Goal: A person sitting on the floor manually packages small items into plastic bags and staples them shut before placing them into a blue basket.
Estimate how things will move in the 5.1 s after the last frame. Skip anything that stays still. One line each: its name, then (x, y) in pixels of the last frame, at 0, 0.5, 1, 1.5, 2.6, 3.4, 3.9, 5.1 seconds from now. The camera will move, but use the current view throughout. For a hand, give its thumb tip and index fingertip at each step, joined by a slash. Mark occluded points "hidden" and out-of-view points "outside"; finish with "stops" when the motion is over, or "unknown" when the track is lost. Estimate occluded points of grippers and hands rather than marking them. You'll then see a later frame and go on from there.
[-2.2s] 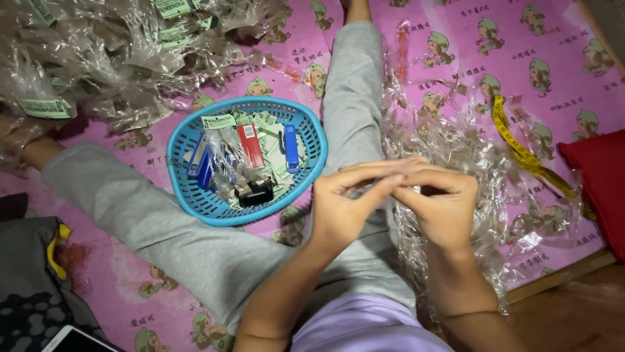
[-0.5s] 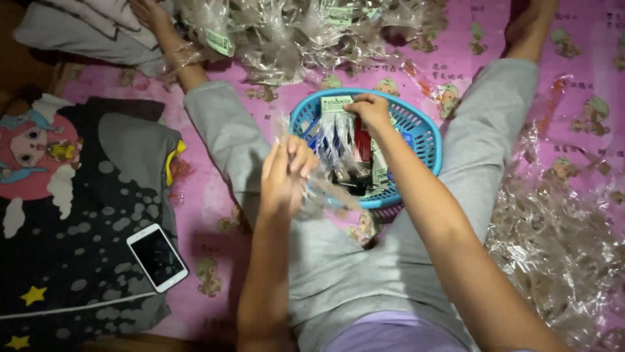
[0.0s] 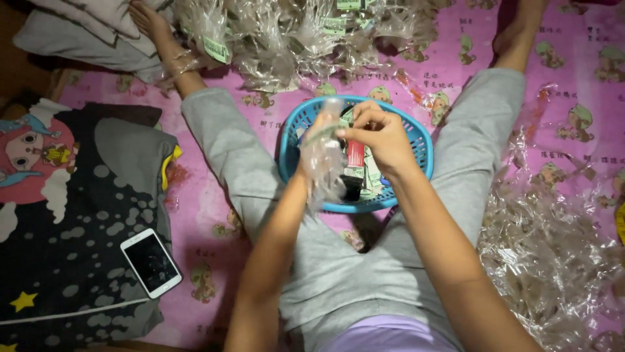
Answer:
blue stapler: hidden hidden hidden (395, 132) (400, 141) (388, 143) (373, 158) (373, 158)
bundle of plastic packets with green label: (323, 164) (327, 152) (344, 154) (354, 160) (370, 175) hidden hidden hidden
bunch of small clear plastic packets: (325, 156) (323, 167) (345, 165) (352, 168) (369, 183) hidden hidden hidden
left hand: (326, 112)/(329, 110) (306, 113)/(323, 120) (355, 137)/(343, 151) (360, 158)/(356, 155) (369, 172)/(364, 158) (306, 72)/(297, 76) (330, 127)/(333, 128) (519, 267)/(512, 260)
right hand: (337, 133)/(350, 131) (340, 119)/(359, 99) (351, 129)/(370, 115) (387, 134)/(395, 133) (415, 113)/(396, 131) (374, 147)/(387, 144) (594, 276)/(608, 276) (532, 225)/(524, 219)

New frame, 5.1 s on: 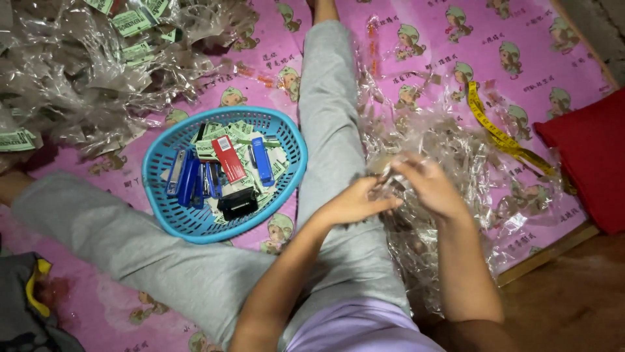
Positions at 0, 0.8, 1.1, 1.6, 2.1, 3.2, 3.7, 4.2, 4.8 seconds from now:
bunch of small clear plastic packets: (386, 178) (320, 172) (319, 170) (309, 162) (323, 177) (329, 184) (330, 183) (352, 185) (277, 171)
left hand: (401, 206)/(397, 200) (326, 153)/(344, 156) (332, 155)/(348, 161) (325, 157)/(339, 152) (342, 160)/(353, 157) (348, 178)/(357, 178) (331, 181)/(340, 177) (346, 201)/(355, 180) (268, 171)/(293, 175)
right hand: (391, 166)/(386, 163) (378, 211)/(371, 206) (432, 227)/(429, 193) (417, 187)/(407, 176) (336, 188)/(340, 170) (346, 158)/(357, 149) (324, 191)/(339, 178) (343, 160)/(362, 154) (263, 156)/(273, 144)

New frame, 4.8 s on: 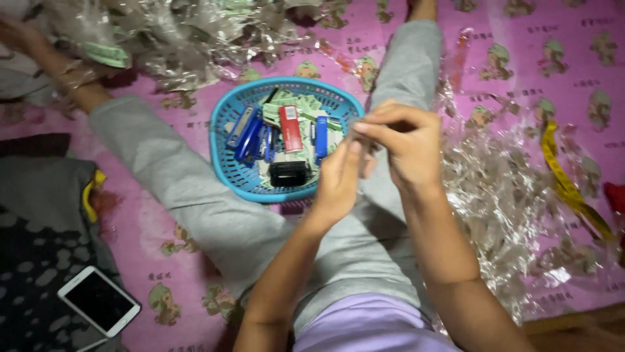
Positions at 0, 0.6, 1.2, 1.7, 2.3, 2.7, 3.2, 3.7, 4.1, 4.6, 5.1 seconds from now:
blue stapler: (321, 139) (313, 124) (305, 130) (305, 130) (305, 130) (305, 130) (305, 130) (305, 130) (305, 130) (305, 130) (324, 136)
red staple box: (290, 128) (290, 128) (273, 118) (226, 126) stops
bunch of small clear plastic packets: (361, 147) (200, 185) (237, 179) (227, 181) (233, 181) (234, 180) (255, 163) (278, 162) (285, 165) (290, 175) (265, 170)
green printed paper label: hidden hidden hidden hidden hidden (312, 134) (279, 146) (315, 150) (316, 161) (311, 141) (280, 137)
left hand: (352, 145)/(373, 156) (182, 166)/(204, 171) (230, 164)/(247, 173) (218, 168)/(236, 175) (225, 168)/(241, 174) (225, 168)/(242, 175) (249, 155)/(265, 163) (273, 157)/(290, 166) (281, 156)/(296, 165) (298, 159)/(297, 157) (263, 152)/(265, 149)
right hand: (355, 128)/(367, 119) (307, 145)/(302, 142) (266, 135)/(286, 117) (221, 126)/(239, 114) (314, 141)/(316, 135) (314, 152)/(315, 140) (304, 165)/(305, 149) (301, 161)/(307, 145) (296, 170)/(311, 167) (288, 144)/(310, 142) (319, 135)/(339, 131)

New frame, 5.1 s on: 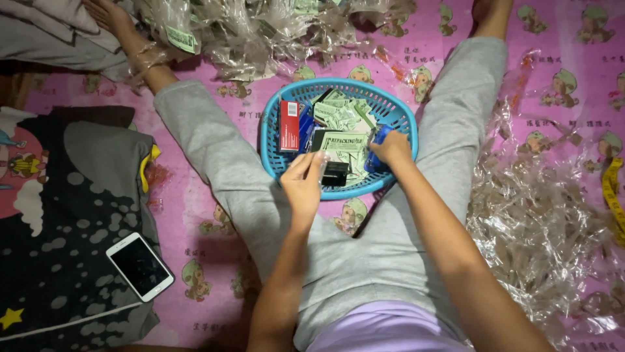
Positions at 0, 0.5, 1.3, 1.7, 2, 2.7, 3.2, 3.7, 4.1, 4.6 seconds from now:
blue stapler: (379, 147) (396, 120) (372, 134) (376, 145) stops
black stapler: (335, 173) (335, 173) (335, 173) (335, 173) (319, 176) (384, 133) (371, 139) (362, 142) (350, 148) (354, 156)
bunch of small clear plastic packets: (320, 174) (337, 162) (338, 175) (319, 172) (306, 170) (325, 169) (331, 166) (331, 165) (303, 177) (344, 156)
green printed paper label: (341, 143) (356, 143) (347, 147) (328, 140) (311, 140) (339, 146) (345, 140) (342, 143) (316, 155) (348, 115)
left hand: (321, 155)/(325, 153) (337, 156)/(339, 152) (337, 159)/(339, 158) (317, 153)/(314, 149) (298, 152)/(298, 149) (328, 157)/(327, 148) (334, 155)/(334, 147) (327, 157)/(329, 148) (288, 165)/(286, 161) (315, 131)/(308, 127)
right hand: (369, 144)/(389, 143) (394, 104)/(400, 104) (368, 107)/(370, 116) (342, 156)/(351, 131) (327, 173)/(325, 163) (372, 119)/(379, 115) (370, 119)/(368, 124) (353, 129)/(359, 136) (329, 139)/(339, 153) (549, 233)/(569, 205)

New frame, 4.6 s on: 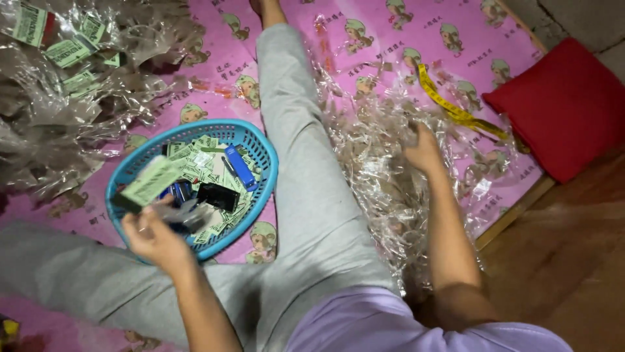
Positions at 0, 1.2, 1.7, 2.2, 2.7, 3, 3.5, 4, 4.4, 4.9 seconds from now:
green printed paper label: (148, 184) (182, 179) stops
bunch of small clear plastic packets: hidden (399, 156) (411, 146) (377, 165) (326, 191) (325, 192) (311, 187) (314, 196) (320, 186) (308, 194)
left hand: (151, 204)/(142, 204) (235, 194)/(218, 179) (256, 195)/(245, 177) (383, 179)/(373, 149) (342, 164)/(340, 192) (332, 166)/(345, 172) (307, 154)/(314, 143) (308, 157)/(323, 149) (319, 162)/(337, 160) (290, 154)/(312, 162)
right hand: (407, 154)/(406, 124) (400, 164)/(403, 147) (425, 157)/(404, 122) (381, 184)/(360, 156) (368, 168)/(366, 142) (369, 137)/(366, 132) (316, 214)/(317, 209) (341, 121)/(346, 113) (350, 102)/(359, 94) (384, 226)/(386, 222)

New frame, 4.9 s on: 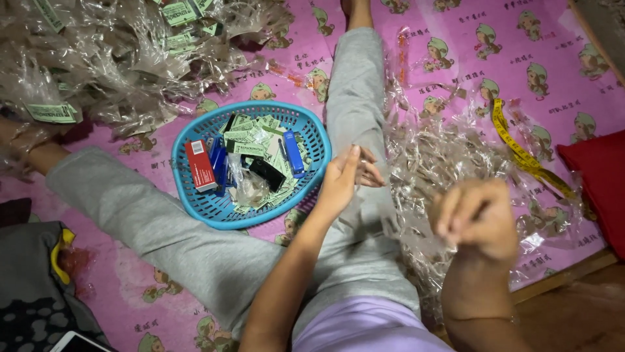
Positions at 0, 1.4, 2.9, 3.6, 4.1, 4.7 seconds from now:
blue stapler: (293, 153) (293, 153) (293, 153) (293, 153) (292, 150) (275, 142)
bunch of small clear plastic packets: (249, 185) (249, 185) (233, 192) (239, 179) (239, 182) (249, 178)
green printed paper label: (246, 149) (246, 149) (233, 170) (240, 137) (239, 154) (247, 154)
bunch of small clear plastic packets: (363, 191) (379, 184) (228, 169) (238, 180) (241, 181) (250, 178)
left hand: (358, 148)/(375, 162) (354, 155)/(378, 161) (224, 151)/(230, 153) (211, 164)/(232, 156) (243, 160)/(246, 169) (247, 166)/(247, 172)
right hand: (450, 238)/(454, 234) (394, 169)/(408, 160) (225, 181)/(227, 168) (237, 141)/(243, 118) (281, 141)/(301, 138) (270, 158)/(285, 148)

